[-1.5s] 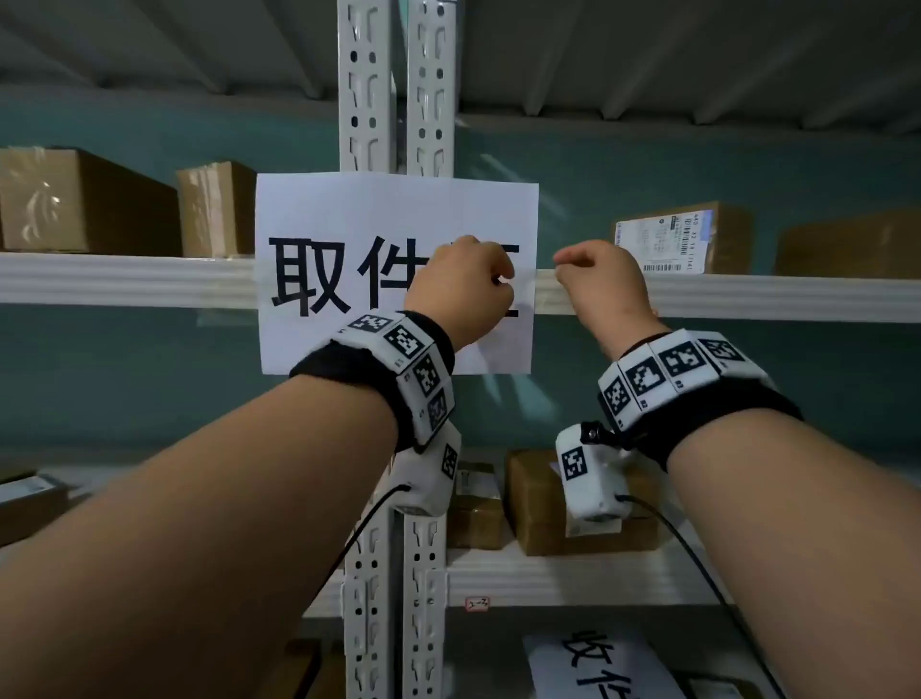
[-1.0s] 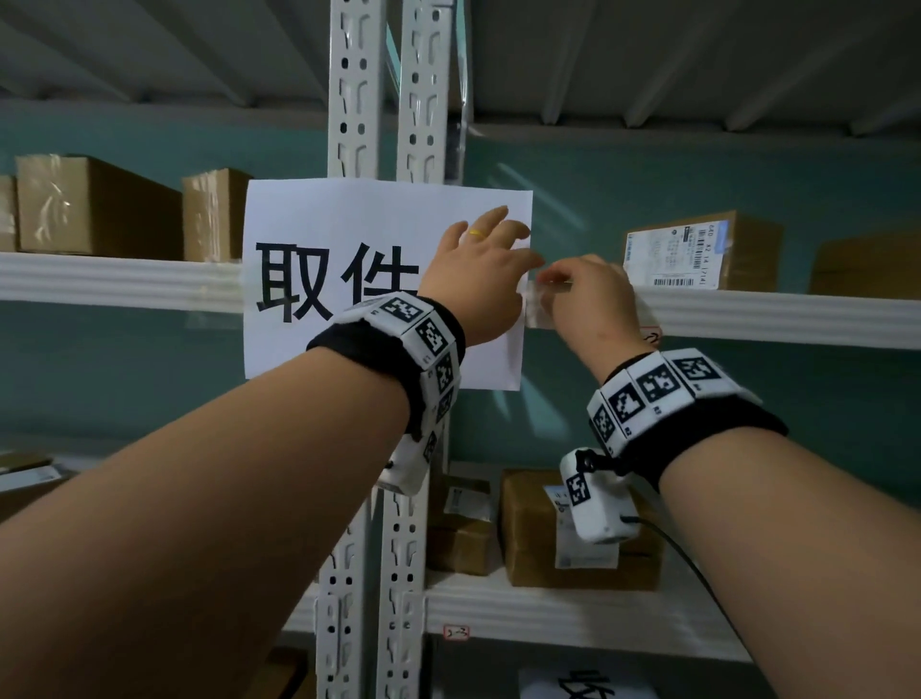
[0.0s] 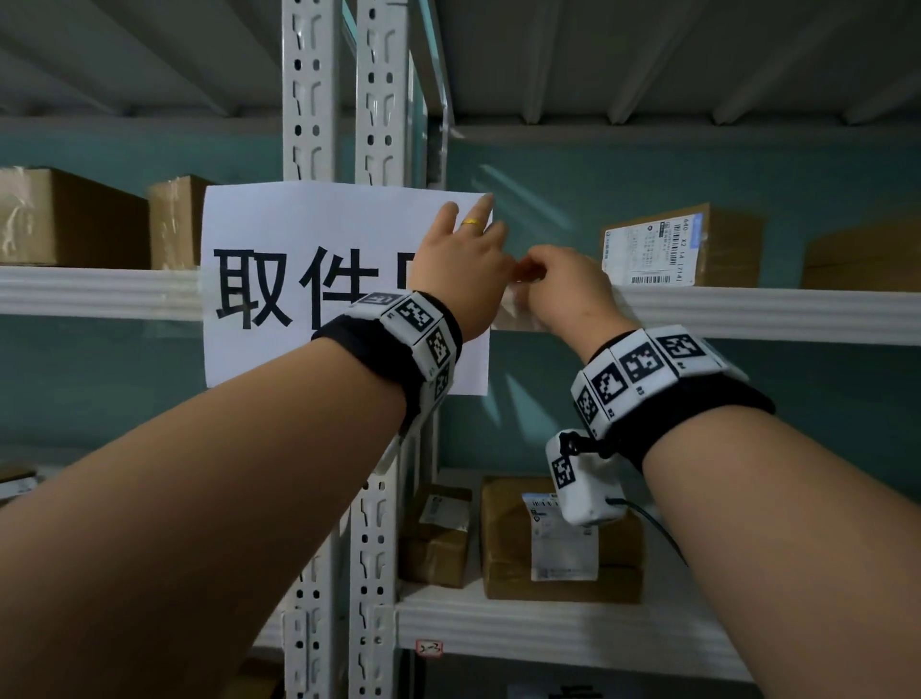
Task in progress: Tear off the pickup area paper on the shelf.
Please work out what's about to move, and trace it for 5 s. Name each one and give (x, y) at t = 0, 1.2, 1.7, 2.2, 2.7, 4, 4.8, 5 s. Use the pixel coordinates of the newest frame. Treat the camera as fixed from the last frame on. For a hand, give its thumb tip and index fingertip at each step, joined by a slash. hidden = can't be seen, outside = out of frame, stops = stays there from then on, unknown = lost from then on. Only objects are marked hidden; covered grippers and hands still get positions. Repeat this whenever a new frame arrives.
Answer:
white paper sign 取件区 (pickup area): (345, 288) (349, 288) (350, 287) (348, 288) (349, 286) (341, 262) (336, 255) (336, 253)
left hand: (492, 271)/(503, 262) (500, 262)/(501, 271) (496, 267)/(502, 276) (491, 266)/(496, 281) (493, 276)/(505, 281) (504, 278)/(491, 299) stops
right hand: (517, 280)/(505, 274) (517, 278)/(515, 271) (524, 281)/(513, 276) (507, 283)/(513, 280) (520, 286)/(515, 281) (517, 289)/(521, 291) stops

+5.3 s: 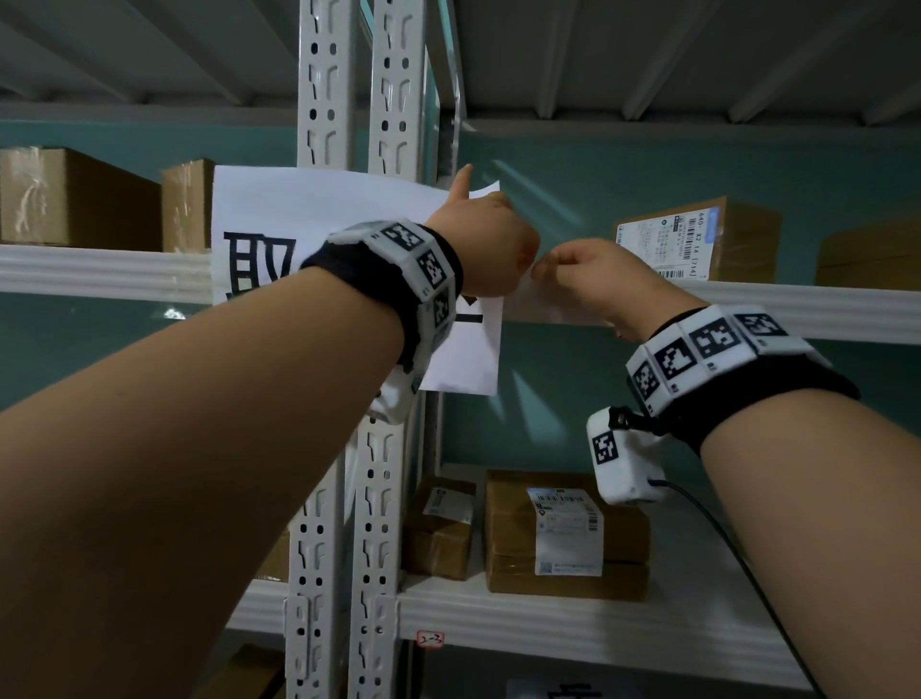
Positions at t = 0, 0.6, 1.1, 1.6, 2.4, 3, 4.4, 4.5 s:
white paper sign 取件区 (pickup area): (338, 223) (355, 271) (365, 279) (358, 290) (336, 280) (319, 275) (263, 266) (279, 262)
left hand: (511, 253)/(507, 274) (495, 282)/(520, 250) (423, 345)/(437, 268) (332, 304)/(326, 255) (174, 260)/(158, 223) (169, 246)/(205, 235) (163, 241)/(194, 251) (161, 242)/(193, 252)
right hand: (534, 271)/(529, 278) (537, 275)/(529, 270) (547, 277)/(518, 269) (496, 264)/(501, 283) (468, 228)/(488, 253) (419, 220)/(418, 247) (244, 216)/(240, 188) (217, 225)/(223, 219)

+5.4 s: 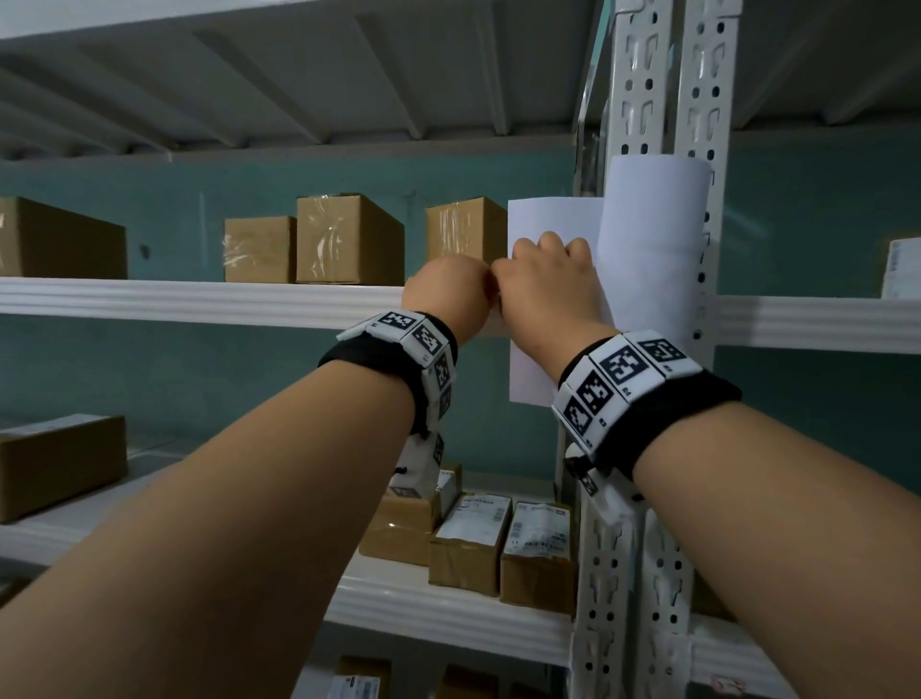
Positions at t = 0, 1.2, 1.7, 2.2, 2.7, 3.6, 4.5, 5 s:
white paper sign 取件区 (pickup area): (612, 281) (615, 279) (626, 287) (625, 294) (631, 296) (616, 278) (611, 284) (617, 286)
left hand: (476, 285)/(479, 308) (468, 305)/(475, 293) (466, 278)/(474, 282) (464, 308)/(469, 285) (479, 306)/(477, 288) (450, 338)/(430, 373) (457, 333)/(460, 347) (454, 333)/(460, 344)
right hand: (505, 276)/(500, 279) (498, 279)/(498, 281) (508, 281)/(500, 281) (499, 282)/(501, 280) (498, 286)/(497, 286) (483, 282)/(483, 280) (480, 294)/(481, 289) (491, 292)/(491, 285)

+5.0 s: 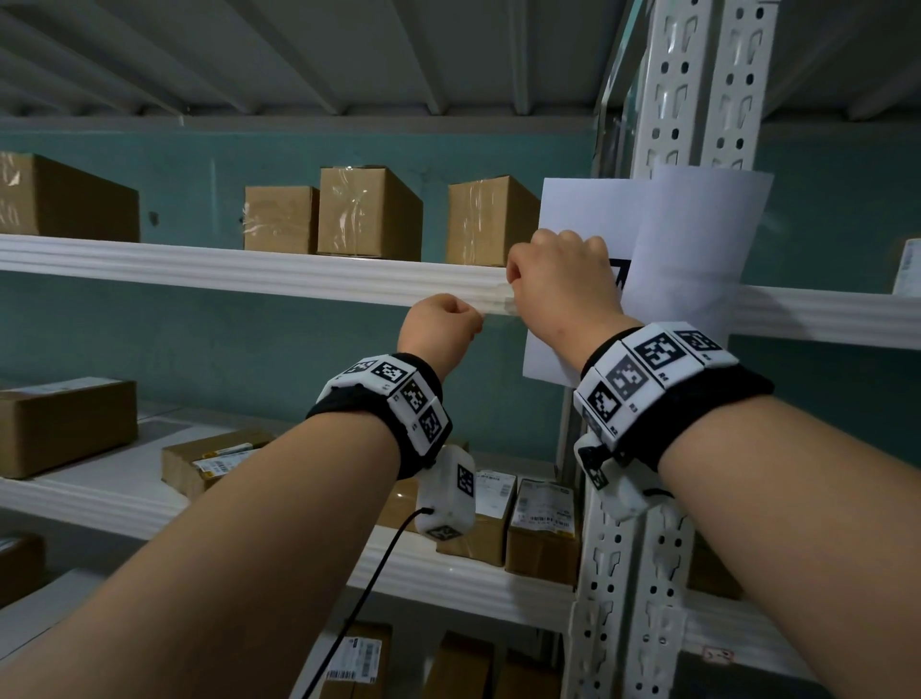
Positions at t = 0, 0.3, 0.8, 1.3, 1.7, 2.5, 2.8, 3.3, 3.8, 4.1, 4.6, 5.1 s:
white paper sign 取件区 (pickup area): (640, 271) (644, 272) (643, 274) (640, 274) (641, 273) (530, 392) (527, 409) (573, 405) (701, 486) (767, 534) (755, 509) outside
left hand: (475, 311)/(481, 321) (477, 312)/(481, 324) (483, 309)/(483, 321) (490, 312)/(487, 323) (492, 315)/(487, 325) (490, 294)/(443, 257) (464, 320)/(423, 266) (471, 310)/(444, 264) (540, 329)/(507, 275) (586, 358)/(552, 295) (604, 303)/(583, 249) (786, 398)/(794, 332)
right hand: (515, 271)/(515, 265) (521, 280)/(522, 274) (522, 283)/(523, 274) (524, 280)/(522, 273) (530, 280)/(526, 275) (521, 268)/(514, 268) (519, 279)/(512, 275) (591, 322)/(595, 279) (753, 506)/(757, 440) (847, 590)/(810, 527) (834, 647)/(788, 517) (841, 610)/(843, 458)

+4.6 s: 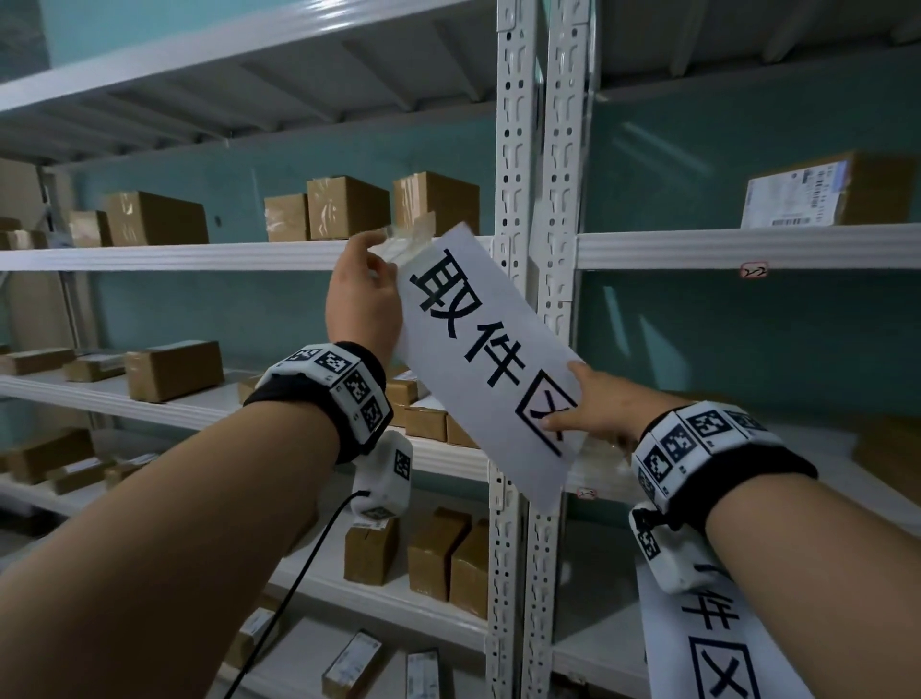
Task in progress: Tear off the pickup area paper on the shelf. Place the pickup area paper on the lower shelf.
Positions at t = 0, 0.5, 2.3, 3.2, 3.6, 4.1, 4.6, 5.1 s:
white paper sign 取件区 (pickup area): (492, 357) (494, 430) (719, 435) (686, 404) (685, 418) (698, 417) (707, 426) (707, 426)
left hand: (384, 257)/(381, 232) (468, 294)/(480, 263) (625, 358)/(593, 305) (623, 384)/(610, 363) (620, 376)/(617, 373) (633, 391)/(626, 388) (626, 455)/(625, 464) (643, 522)/(645, 532)
right hand: (533, 424)/(560, 376) (553, 413)/(597, 340) (782, 397)/(792, 408) (746, 380)/(752, 379) (748, 398)/(764, 401) (770, 400)/(785, 412) (826, 470)/(829, 484) (849, 571)/(847, 584)

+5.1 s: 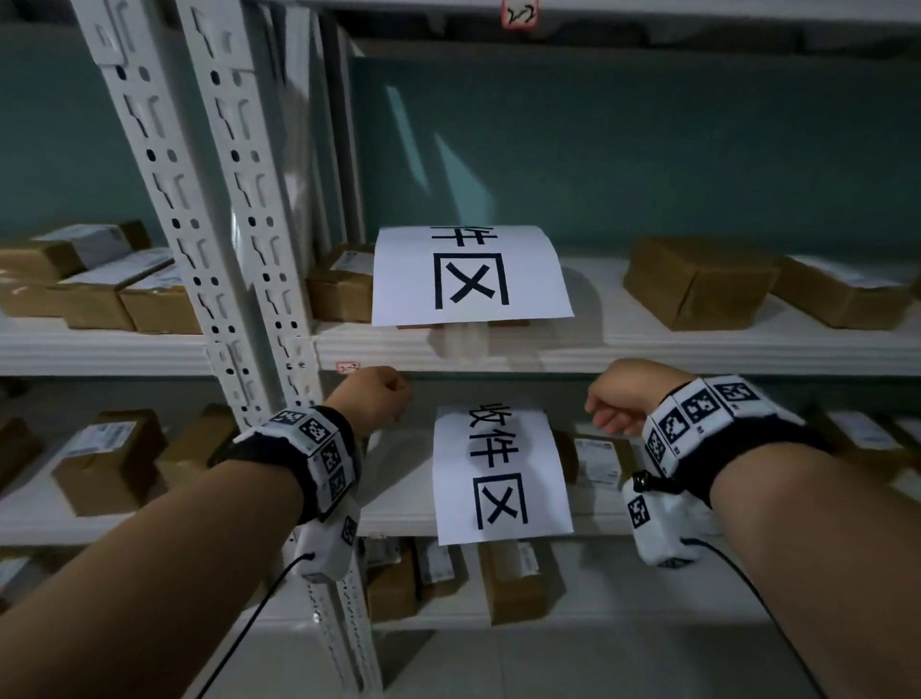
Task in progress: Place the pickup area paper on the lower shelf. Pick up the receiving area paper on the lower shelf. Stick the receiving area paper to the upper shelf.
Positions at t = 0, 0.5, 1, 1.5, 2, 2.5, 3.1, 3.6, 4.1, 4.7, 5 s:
white paper sign 收件区 (receiving area): (497, 464) (497, 464) (493, 465) (503, 461) (481, 482) (244, 614) outside outside outside (91, 86) (133, 13)
left hand: (405, 393)/(406, 404) (431, 439)/(424, 446) (448, 461)/(429, 457) (447, 454)/(442, 446) (397, 503)/(394, 493) (75, 672)/(78, 666) outside outside outside outside outside
right hand: (597, 404)/(593, 418) (582, 444)/(582, 450) (554, 441)/(559, 453) (557, 442)/(559, 448) (534, 449)/(534, 447) (295, 476)/(290, 488) outside outside (151, 111)/(172, 111) outside outside

